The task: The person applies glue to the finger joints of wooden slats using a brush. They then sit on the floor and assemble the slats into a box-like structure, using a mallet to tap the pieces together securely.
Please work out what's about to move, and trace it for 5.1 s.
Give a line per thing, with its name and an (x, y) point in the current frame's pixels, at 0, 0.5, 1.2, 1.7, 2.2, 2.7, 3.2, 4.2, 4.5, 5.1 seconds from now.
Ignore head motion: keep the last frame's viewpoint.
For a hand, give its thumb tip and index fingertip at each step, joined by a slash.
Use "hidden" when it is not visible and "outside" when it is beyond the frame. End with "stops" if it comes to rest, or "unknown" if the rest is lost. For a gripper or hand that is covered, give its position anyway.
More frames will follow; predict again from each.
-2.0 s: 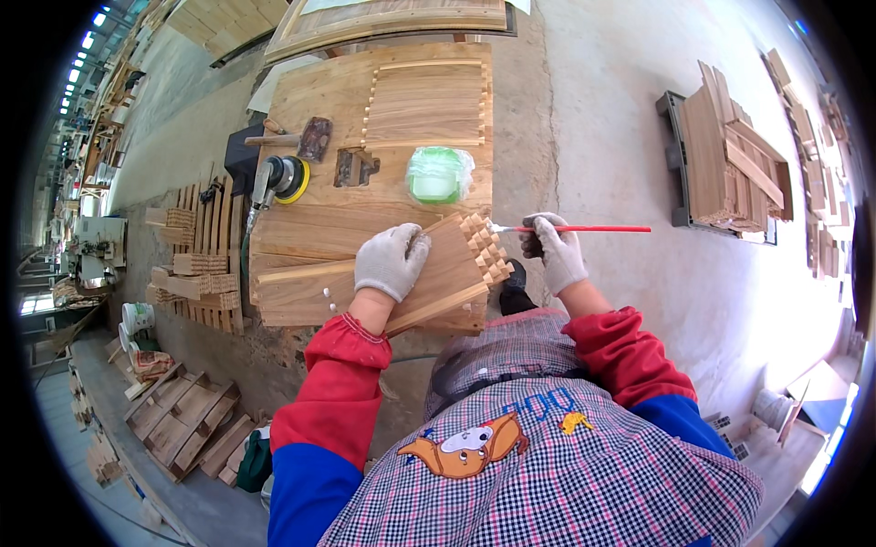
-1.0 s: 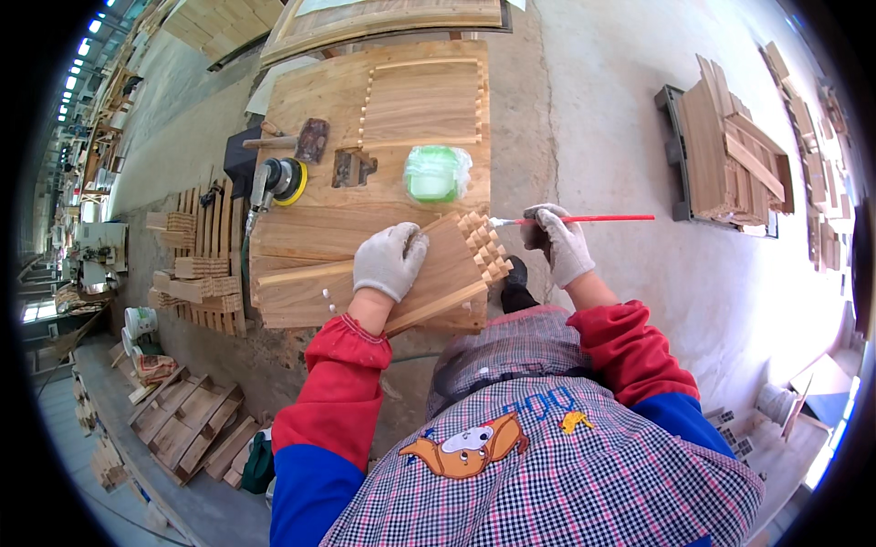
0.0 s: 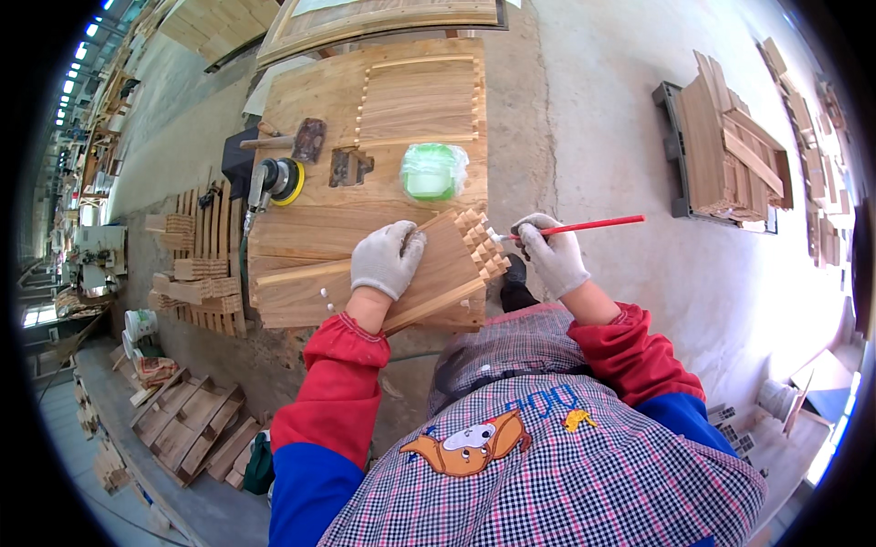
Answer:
red-handled glue brush: (568, 228) (575, 223) (577, 238) (574, 232) (576, 240) (584, 251) (580, 252) (589, 247) (580, 244) (573, 219)
right hand: (522, 228)/(516, 233) (534, 220)/(524, 223) (532, 239)/(524, 246) (531, 235)/(524, 240) (538, 237)/(531, 240) (539, 253)/(533, 260) (537, 250)/(530, 258) (547, 244)/(537, 248) (539, 242)/(531, 245) (534, 216)/(524, 220)

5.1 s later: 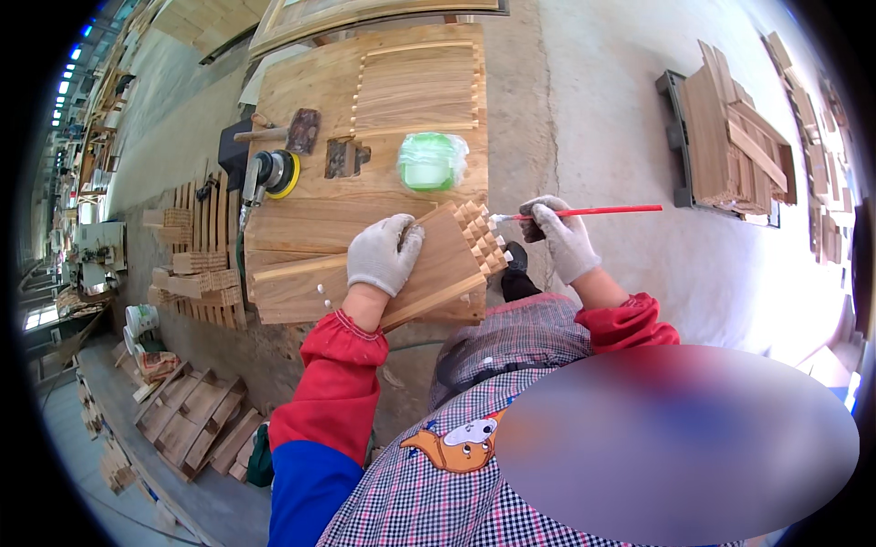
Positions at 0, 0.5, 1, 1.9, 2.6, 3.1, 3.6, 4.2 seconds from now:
red-handled glue brush: (576, 212) (571, 203) (576, 208) (526, 275) (562, 229) (562, 202) (564, 222) (568, 231)
right hand: (536, 208)/(526, 213) (528, 203)/(519, 206) (535, 202)/(524, 203) (515, 263)/(507, 244) (513, 210)/(504, 202) (509, 199)/(501, 199) (520, 207)/(513, 203) (522, 219)/(512, 217)

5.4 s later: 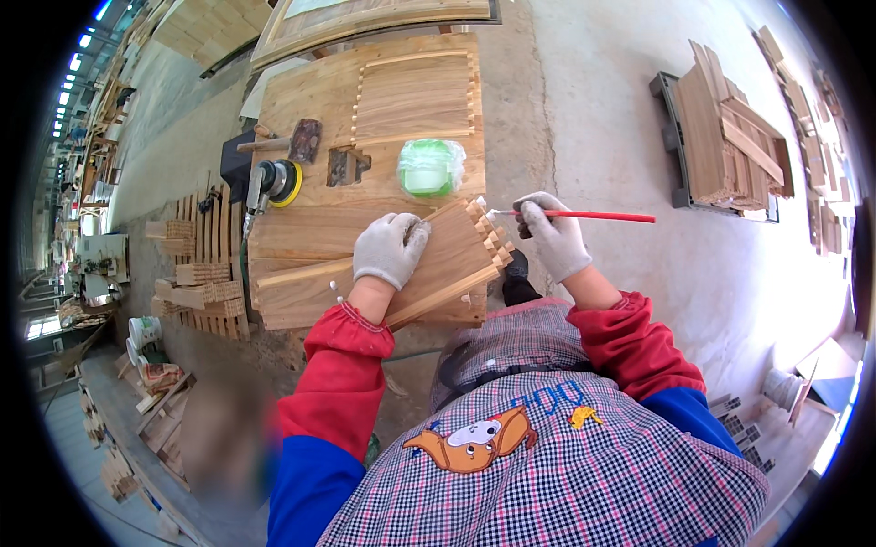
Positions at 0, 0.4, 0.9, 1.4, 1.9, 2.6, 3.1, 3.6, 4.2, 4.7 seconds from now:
red-handled glue brush: (572, 213) (580, 210) (584, 216) (582, 218) (579, 246) (575, 262) (585, 265) (579, 243) (571, 203) (580, 174)
right hand: (526, 205)/(520, 210) (537, 204)/(530, 210) (535, 217)/(529, 225) (538, 218)/(532, 226) (540, 235)/(532, 233) (537, 255)/(530, 251) (546, 262)/(536, 260) (535, 243)/(526, 239) (521, 208)/(513, 202) (540, 173)/(531, 168)

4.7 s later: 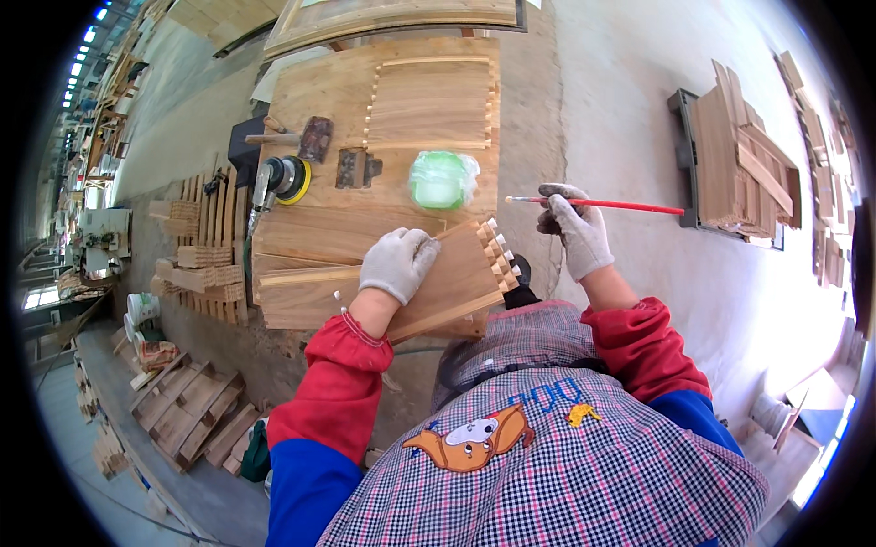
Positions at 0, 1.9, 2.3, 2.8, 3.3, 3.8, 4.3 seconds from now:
red-handled glue brush: (594, 202) (530, 175) (537, 162) (591, 217) (591, 220) (586, 223) (592, 227)
left hand: (432, 245)/(424, 242) (444, 254)/(428, 233) (443, 252)/(428, 231) (442, 253)/(427, 230) (458, 319)/(445, 249) (453, 316)/(440, 257) (454, 315)/(439, 257)
right hand: (554, 197)/(545, 191) (497, 175)/(487, 179) (522, 156)/(510, 157) (558, 206)/(547, 205) (551, 210)/(542, 210) stops

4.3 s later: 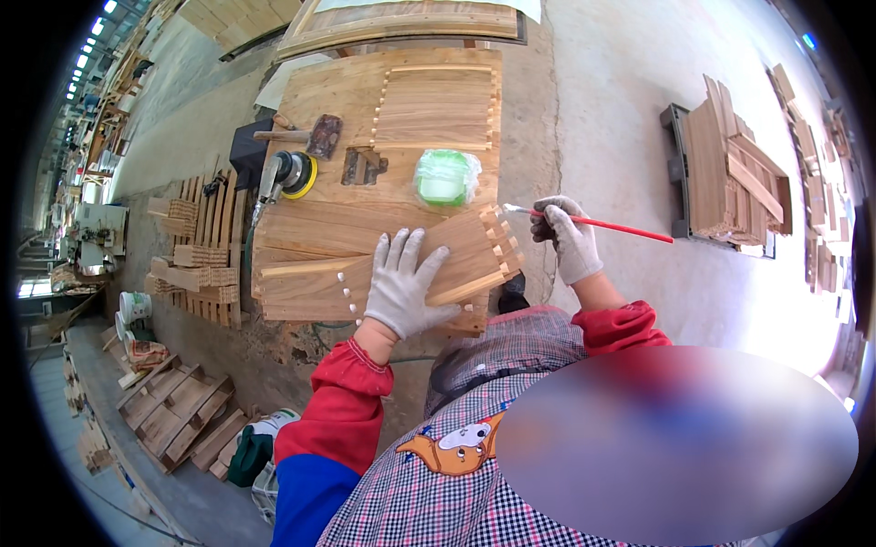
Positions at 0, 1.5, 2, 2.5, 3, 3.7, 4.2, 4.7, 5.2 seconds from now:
red-handled glue brush: (589, 222) (584, 234) (579, 210) (583, 244) (586, 249) (594, 215) (584, 254) (591, 256) (598, 246)
right hand: (547, 211)/(537, 210) (535, 225)/(529, 229) (531, 209)/(524, 215) (539, 230)/(531, 228) (543, 239)/(535, 241) (548, 214)/(540, 222) (541, 244)/(536, 241) (551, 253)/(542, 248) (554, 245)/(545, 240)

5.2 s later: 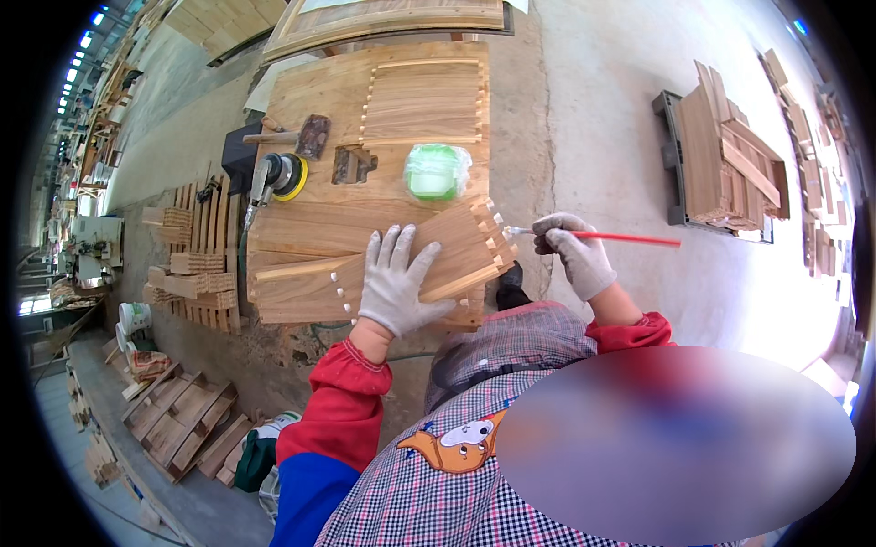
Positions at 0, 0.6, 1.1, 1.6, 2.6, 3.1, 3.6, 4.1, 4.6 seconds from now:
red-handled glue brush: (593, 235) (594, 248) (599, 248) (601, 234) (583, 208) (585, 193) (588, 234) (586, 216) (590, 235)
stack of finger-jointed wooden slats: (423, 263) (422, 262) (422, 262) (423, 262) (424, 261) (424, 262) (433, 257) (443, 253) (444, 253)
right hand: (548, 236)/(538, 230) (549, 253)/(539, 252) (555, 250)/(546, 248) (556, 237)/(548, 239) (538, 207)/(530, 212) (547, 184)/(535, 187) (542, 214)/(535, 205) (535, 209)/(527, 206) (544, 214)/(536, 209)

